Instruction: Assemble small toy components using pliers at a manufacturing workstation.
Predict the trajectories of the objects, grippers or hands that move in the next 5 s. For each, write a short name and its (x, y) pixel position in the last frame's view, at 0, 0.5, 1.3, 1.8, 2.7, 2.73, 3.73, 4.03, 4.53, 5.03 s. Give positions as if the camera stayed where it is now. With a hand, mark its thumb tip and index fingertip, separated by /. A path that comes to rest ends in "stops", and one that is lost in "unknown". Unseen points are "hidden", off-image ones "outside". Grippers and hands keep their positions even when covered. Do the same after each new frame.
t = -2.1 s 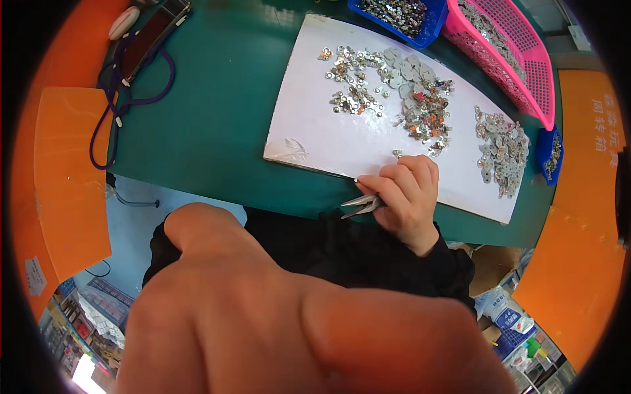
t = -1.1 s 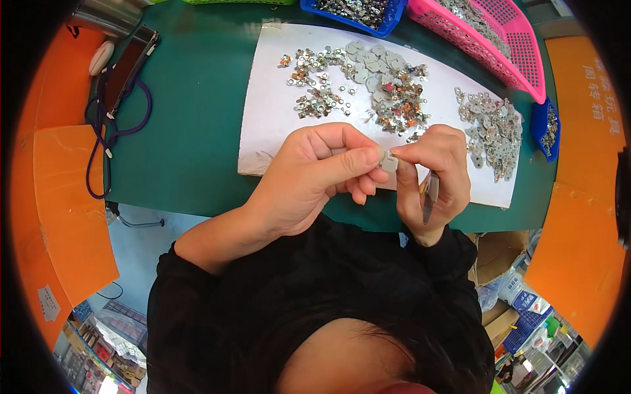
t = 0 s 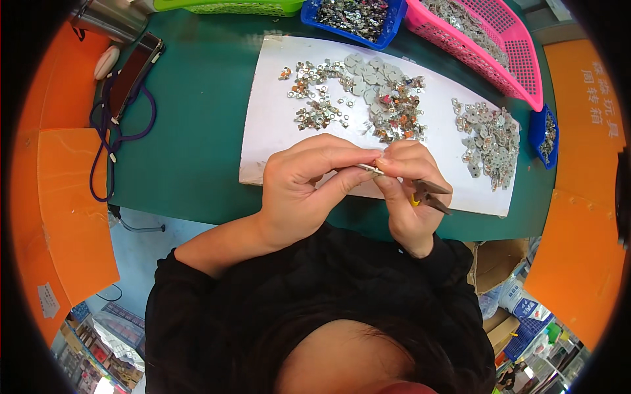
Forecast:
yellow-handled needle-nose pliers: (425, 193) (406, 178) (397, 176) (417, 170) (394, 188) (394, 188) (376, 143) (373, 142) (418, 147) (386, 162)
small grey plastic disc: (371, 169) (368, 170) (364, 177) (351, 156) (358, 180) (358, 179) (359, 125) (351, 124) (329, 107) (321, 125)
left hand: (357, 173)/(371, 157) (352, 173)/(365, 158) (354, 172)/(359, 158) (344, 161)/(354, 151) (341, 176)/(353, 169) (343, 176)/(353, 171) (347, 122)/(348, 125) (348, 127)/(348, 132) (316, 104)/(316, 104) (320, 124)/(327, 110)
right hand: (369, 176)/(377, 163) (393, 171)/(393, 147) (388, 171)/(397, 157) (393, 188)/(406, 190) (387, 205)/(409, 208) (386, 205)/(409, 206) (362, 153)/(376, 142) (359, 149)/(375, 144) (393, 150)/(400, 136) (376, 170)/(381, 155)

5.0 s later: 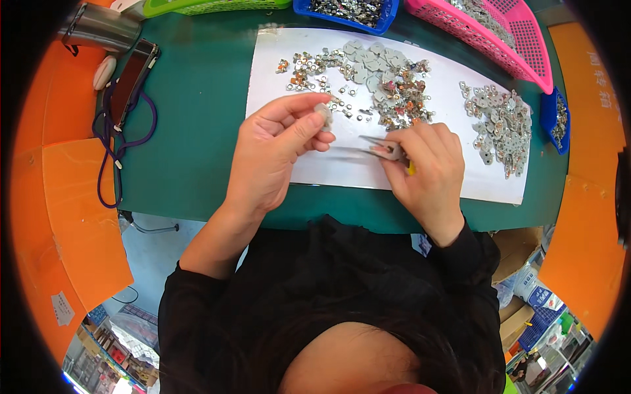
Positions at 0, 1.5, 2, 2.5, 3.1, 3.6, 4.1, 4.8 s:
yellow-handled needle-nose pliers: (394, 152) (421, 152) (395, 146) (428, 125) (437, 180) (417, 189) (428, 160) (435, 172)
small grey plastic disc: (323, 116) (365, 156) (361, 139) (288, 93) (244, 38) (352, 136) (373, 163) (371, 167)
small metal contact clip: hidden (367, 145) (379, 161) (388, 174) (388, 174) (386, 171) (376, 156) (377, 163)
left hand: (322, 116)/(328, 100) (348, 156)/(357, 142) (344, 139)/(350, 131) (286, 94)/(288, 94) (251, 44)/(250, 32) (349, 140)/(355, 117) (367, 168)/(374, 144) (352, 161)/(370, 147)
right hand: (385, 160)/(388, 144) (382, 156)/(379, 148) (389, 154)/(398, 143) (427, 129)/(420, 126) (416, 175)/(424, 153) (404, 182)/(400, 171) (384, 160)/(385, 151) (403, 179)/(409, 151)

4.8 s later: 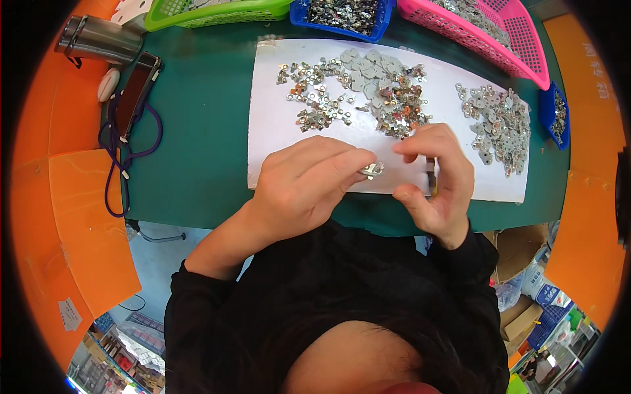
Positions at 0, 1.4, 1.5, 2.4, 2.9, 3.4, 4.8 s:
yellow-handled needle-nose pliers: (431, 174) (385, 188) (379, 190) (371, 157) (395, 153) stops
small grey plastic disc: (369, 172) (349, 168) (351, 170) (348, 145) (360, 159) stops
small metal contact clip: (374, 168) (352, 168) (354, 170) hidden hidden hidden hidden
left hand: (351, 167)/(367, 153) (336, 157)/(334, 159) (337, 161)/(335, 161) (335, 145)/(334, 148) (342, 155)/(344, 155) (336, 158)/(340, 157) (346, 151)/(339, 154)
right hand: (399, 182)/(405, 155) (392, 176)/(398, 209) (388, 173)/(395, 212) (375, 168)/(395, 179) (402, 166)/(433, 154) (393, 170)/(427, 157) (388, 166)/(422, 157)

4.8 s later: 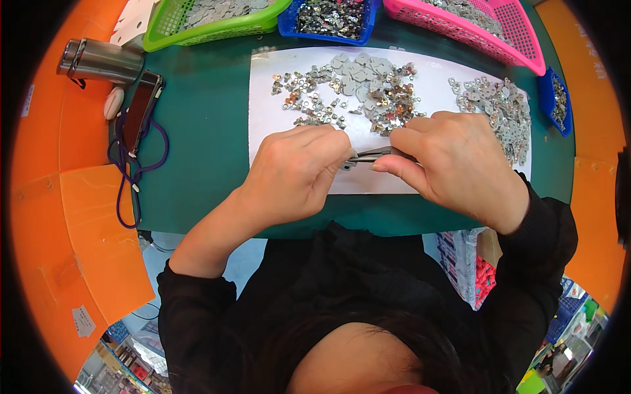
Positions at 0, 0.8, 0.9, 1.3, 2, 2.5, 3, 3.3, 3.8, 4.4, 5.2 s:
yellow-handled needle-nose pliers: (385, 154) (384, 145) (385, 143) (417, 149) (425, 160) (409, 221) (412, 207) (413, 205) (421, 158) (412, 150) (422, 172)
small grey plastic disc: (350, 160) (345, 146) (345, 147) (361, 172) (362, 168) (363, 182) (363, 185) (365, 178) (361, 150) (360, 147) (371, 167)
small metal contact clip: hidden hidden hidden (368, 169) (368, 164) (364, 180) (364, 182) (365, 177) hidden hidden (371, 166)
left hand: (340, 155)/(333, 158) (343, 159)/(336, 146) (341, 158)/(337, 145) (355, 177)/(358, 168) (352, 173)/(361, 163) (346, 168)/(361, 157) (344, 168)/(357, 159) (355, 173)/(364, 161) (350, 150)/(361, 152) (344, 144)/(359, 153) (339, 165)/(353, 159)
right hand: (381, 166)/(416, 155) (380, 161)/(408, 148) (383, 160)/(405, 144) (377, 172)/(373, 162) (385, 171)/(386, 153) (373, 193)/(383, 174) (368, 189)/(375, 162) (372, 180)/(380, 162) (376, 154)/(377, 141) (373, 152)/(372, 144) (382, 167)/(381, 153)

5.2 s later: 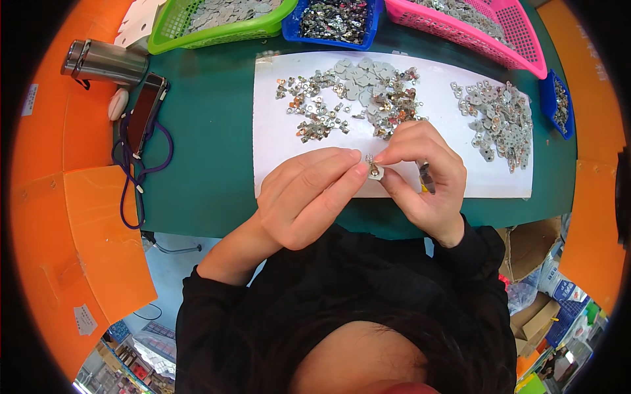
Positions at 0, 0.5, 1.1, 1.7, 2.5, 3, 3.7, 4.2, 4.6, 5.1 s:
yellow-handled needle-nose pliers: (425, 176) (422, 182) (425, 168) (418, 146) (394, 156) (395, 156) (392, 155) (389, 146) (428, 137) (441, 145)
small grey plastic disc: (375, 171) (373, 173) (376, 159) (372, 151) (357, 150) (359, 152) (359, 148) (359, 138) (359, 139) (389, 138)
left hand: (344, 169)/(357, 163) (348, 174)/(361, 171) (357, 163)/(359, 154) (363, 162)/(371, 141) (348, 156)/(360, 147) (349, 156)/(364, 145) (346, 156)/(359, 147) (347, 147)/(360, 127) (343, 132)/(367, 111) (343, 141)/(363, 122)
right hand: (386, 171)/(385, 157) (381, 174)/(384, 164) (377, 164)/(385, 154) (375, 150)/(379, 144) (397, 166)/(416, 154) (394, 169)/(410, 158) (387, 166)/(409, 161) (387, 156)/(412, 156) (384, 151)/(385, 131) (398, 149)/(404, 139)

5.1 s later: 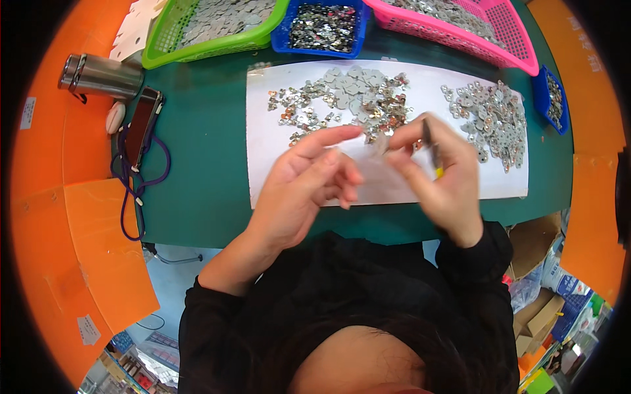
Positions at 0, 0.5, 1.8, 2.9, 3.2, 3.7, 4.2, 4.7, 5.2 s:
yellow-handled needle-nose pliers: (433, 151) (526, 115) (418, 146) (408, 154) (413, 153) (411, 164) (405, 229) (398, 236) (431, 173)
small grey plastic disc: hidden hidden (354, 157) (365, 160) (365, 160) (365, 177) (367, 187) (364, 195) (366, 171)
small metal contact clip: hidden hidden (377, 157) (366, 156) (366, 161) (366, 182) (367, 193) (367, 203) (369, 175)
left hand: (335, 151)/(355, 131) (315, 119)/(313, 108) (347, 160)/(347, 142) (357, 168)/(351, 154) (352, 171)/(347, 155) (354, 184)/(353, 165) (354, 174)/(366, 181) (365, 198)/(359, 196) (361, 170)/(358, 163)
right hand: (391, 157)/(396, 147) (500, 110)/(498, 106) (379, 157)/(381, 162) (370, 159)/(372, 153) (370, 165)/(374, 155) (370, 179)/(376, 171) (382, 195)/(384, 179) (388, 197)/(385, 197) (386, 184)/(404, 158)

